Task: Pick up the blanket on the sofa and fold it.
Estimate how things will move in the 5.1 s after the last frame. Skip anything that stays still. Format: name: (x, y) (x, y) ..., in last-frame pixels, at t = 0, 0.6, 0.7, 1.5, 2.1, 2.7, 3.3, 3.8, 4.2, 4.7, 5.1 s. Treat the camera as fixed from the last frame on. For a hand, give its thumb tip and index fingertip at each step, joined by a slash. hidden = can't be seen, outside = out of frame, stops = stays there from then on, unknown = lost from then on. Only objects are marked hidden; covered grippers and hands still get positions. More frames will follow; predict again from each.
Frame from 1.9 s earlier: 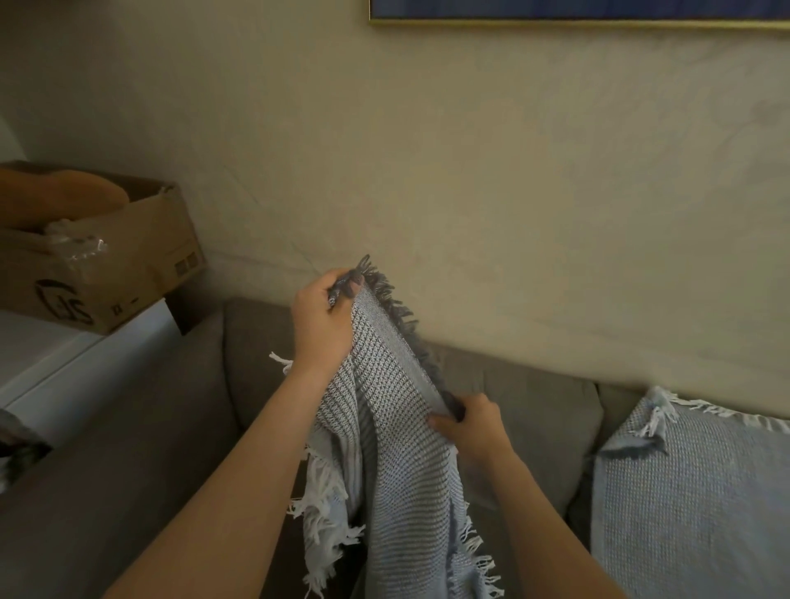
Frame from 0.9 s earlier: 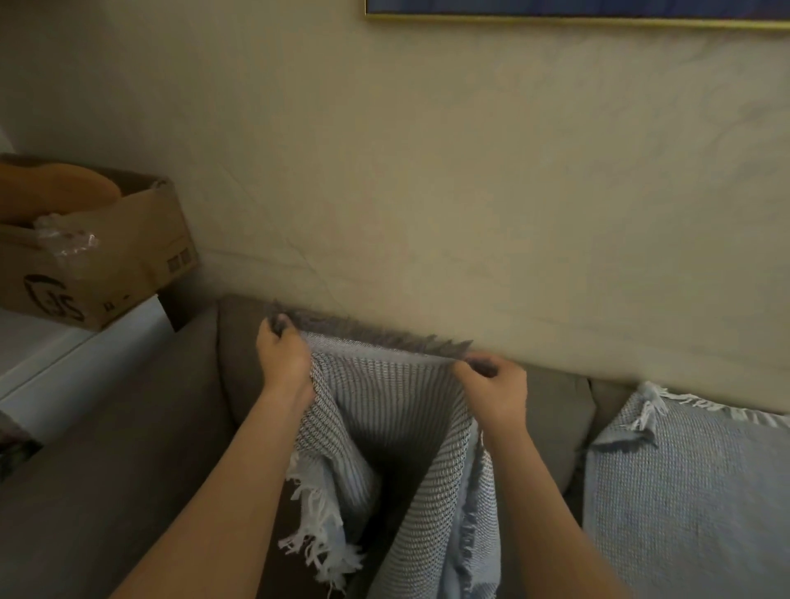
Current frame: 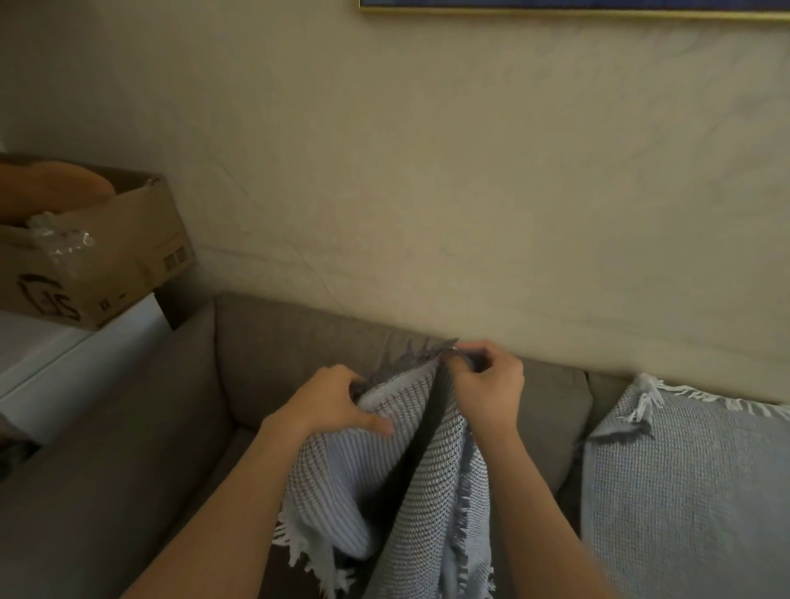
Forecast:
gray woven fringed blanket: (389, 469) (397, 476) (397, 474) (345, 411) (353, 399) (367, 399) (350, 414) (353, 415) (354, 417) (367, 420) (363, 420)
left hand: (394, 426)/(366, 413) (397, 377)/(398, 387) (406, 377)/(404, 378) (321, 237)/(338, 236) (278, 200)/(283, 214) (307, 224)/(299, 240) (352, 244)/(348, 262) (337, 263)/(342, 273) (324, 265)/(339, 272) (350, 247)/(368, 243) (348, 250)/(368, 245)
right hand: (451, 355)/(453, 352) (428, 357)/(432, 359) (422, 352)/(435, 361) (389, 377)/(400, 381) (401, 371)/(432, 373) (457, 349)/(463, 347) (385, 336)/(377, 315) (387, 330)/(388, 358) (369, 384)/(402, 406) (425, 370)/(424, 352) (412, 370)/(405, 366)

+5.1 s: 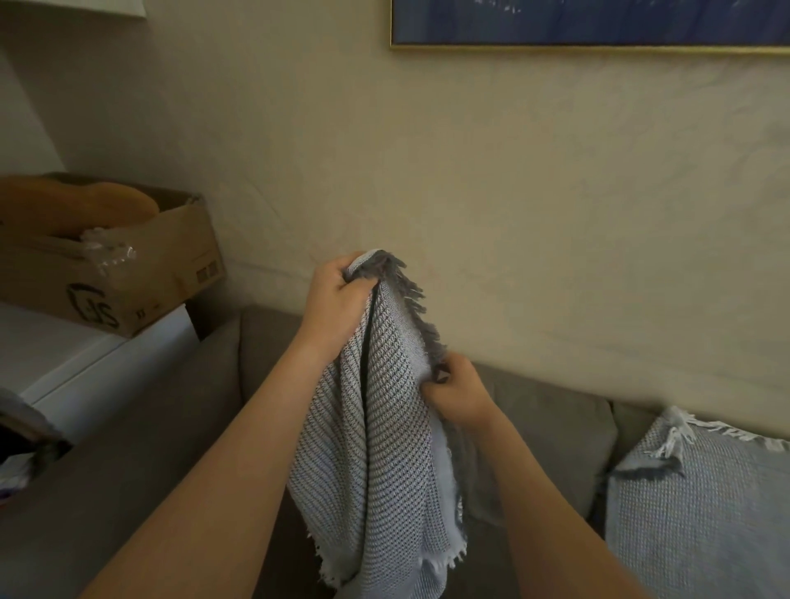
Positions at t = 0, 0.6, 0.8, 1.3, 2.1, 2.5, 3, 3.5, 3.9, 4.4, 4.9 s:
gray woven fringed blanket: (380, 438) (379, 440) (386, 441) (393, 446) (416, 449) (442, 429) (437, 440) (437, 463) (424, 468) (396, 441) (391, 439)
left hand: (372, 272)/(392, 268) (370, 274)/(390, 272) (371, 275)/(389, 275) (360, 285)/(365, 296) (347, 286)/(360, 283) (333, 275)/(332, 255) (351, 311)/(361, 318) (461, 385)/(462, 371) (448, 368)/(454, 362) (388, 297)/(397, 285) (393, 285)/(388, 277)
right hand: (430, 390)/(423, 387) (442, 428)/(442, 426) (453, 421)/(462, 423) (463, 441)/(473, 437) (483, 399)/(499, 407) (529, 303)/(532, 314) (500, 332)/(503, 337) (455, 354)/(461, 351) (449, 356)/(456, 361) (471, 381)/(491, 394) (449, 409)/(451, 389)

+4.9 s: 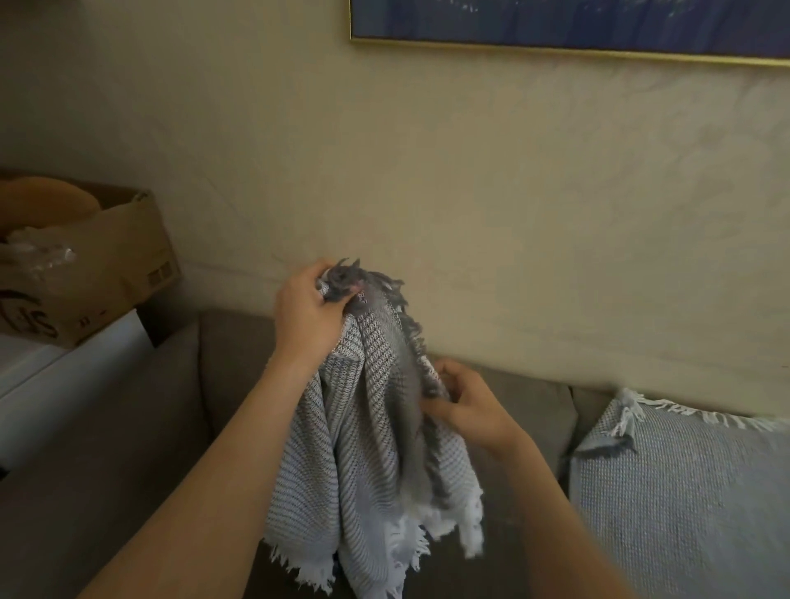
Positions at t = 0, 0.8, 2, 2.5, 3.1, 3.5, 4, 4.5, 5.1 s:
gray woven fringed blanket: (364, 438) (362, 441) (367, 446) (355, 446) (359, 448) (359, 457) (373, 464) (366, 463) (363, 451)
left hand: (361, 282)/(355, 274) (356, 298)/(359, 281) (366, 297)/(369, 283) (372, 268)/(374, 287) (394, 279)/(363, 326) (387, 276)/(352, 320) (399, 299)/(386, 322) (397, 284)/(378, 334) (393, 340)/(374, 323)
right hand: (421, 404)/(422, 384) (454, 385)/(436, 368) (454, 382)/(453, 396) (433, 481)/(437, 467) (415, 419)/(414, 419) (390, 416)/(423, 435) (398, 382)/(425, 403) (392, 402)/(413, 414) (422, 380)/(440, 390)

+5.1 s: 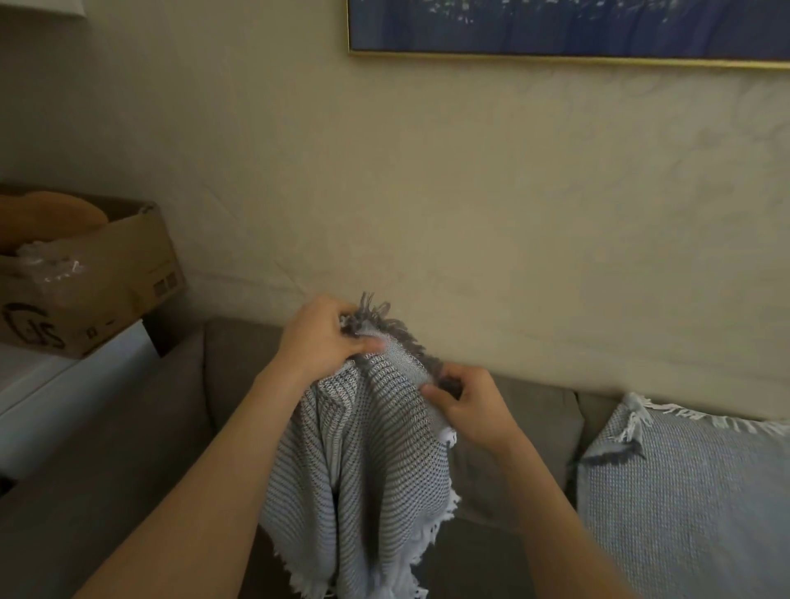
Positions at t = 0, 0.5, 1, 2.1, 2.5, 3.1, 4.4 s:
gray woven fringed blanket: (364, 459) (359, 448) (360, 445) (433, 448) (406, 484) (417, 494) (399, 525)
left hand: (392, 347)/(374, 331) (367, 299)/(362, 300) (349, 289)/(340, 295) (388, 345)/(382, 355) (433, 374)/(432, 386) (434, 438)/(422, 415) (413, 419)/(419, 430)
right hand: (423, 387)/(441, 397) (424, 430)/(443, 433) (440, 443)/(458, 442) (550, 324)/(548, 336) (417, 410)/(437, 338) (462, 398)/(481, 421) (427, 428)/(441, 402)

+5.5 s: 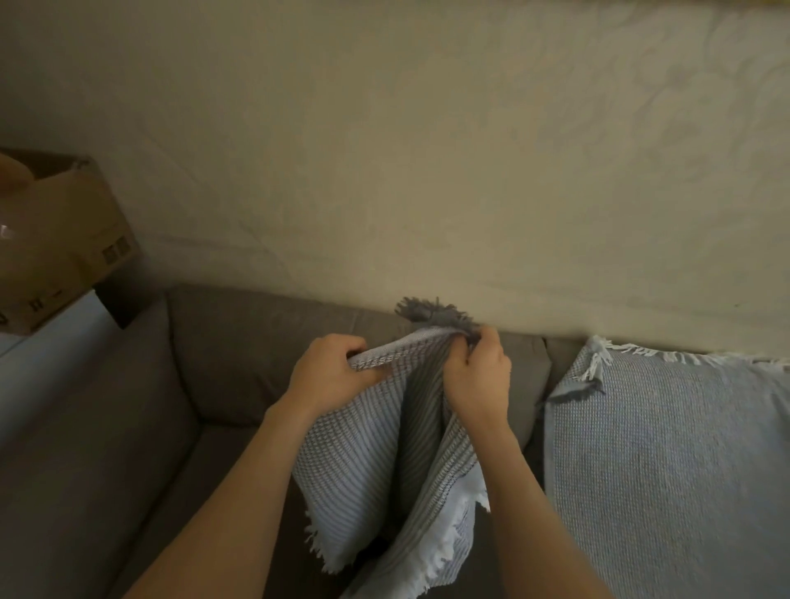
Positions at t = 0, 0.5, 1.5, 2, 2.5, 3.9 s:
gray woven fringed blanket: (395, 457) (401, 465) (390, 474) (394, 472) (406, 464) (400, 460)
left hand: (392, 369)/(363, 377) (391, 395)/(375, 391) (399, 376)/(382, 394) (373, 392)/(345, 397) (381, 383)/(354, 392) (335, 363)/(363, 355)
right hand: (462, 334)/(461, 344) (480, 345)/(480, 344) (419, 383)/(419, 334) (435, 366)/(455, 389) (461, 353)/(481, 376) (437, 340)/(446, 341)

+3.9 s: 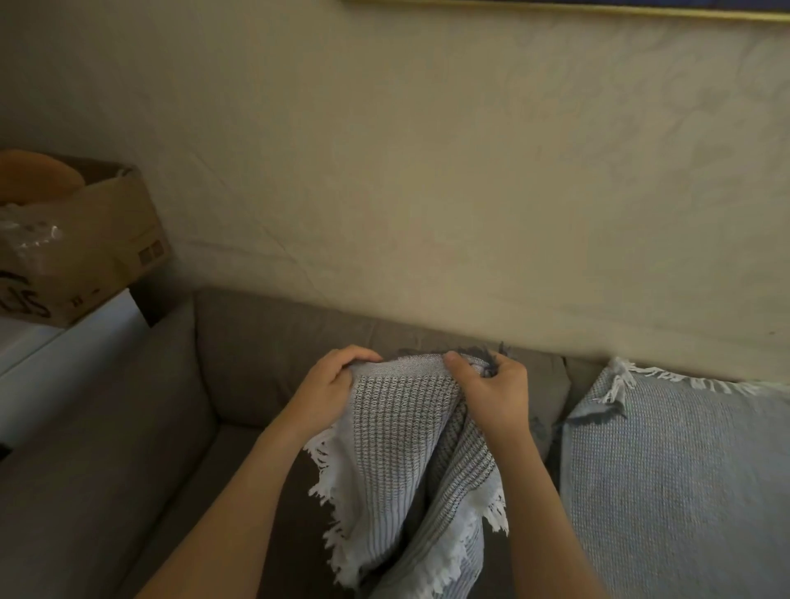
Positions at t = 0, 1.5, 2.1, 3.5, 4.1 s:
gray woven fringed blanket: (413, 469) (406, 468) (415, 454) (419, 447) (422, 444)
left hand: (353, 370)/(381, 363) (345, 432)/(345, 436) (383, 387)/(383, 378) (401, 383)/(390, 355) (396, 380)/(376, 370)
right hand: (455, 352)/(463, 353) (480, 332)/(492, 330) (449, 326)/(457, 321) (454, 336)/(468, 331) (454, 334)/(467, 334)

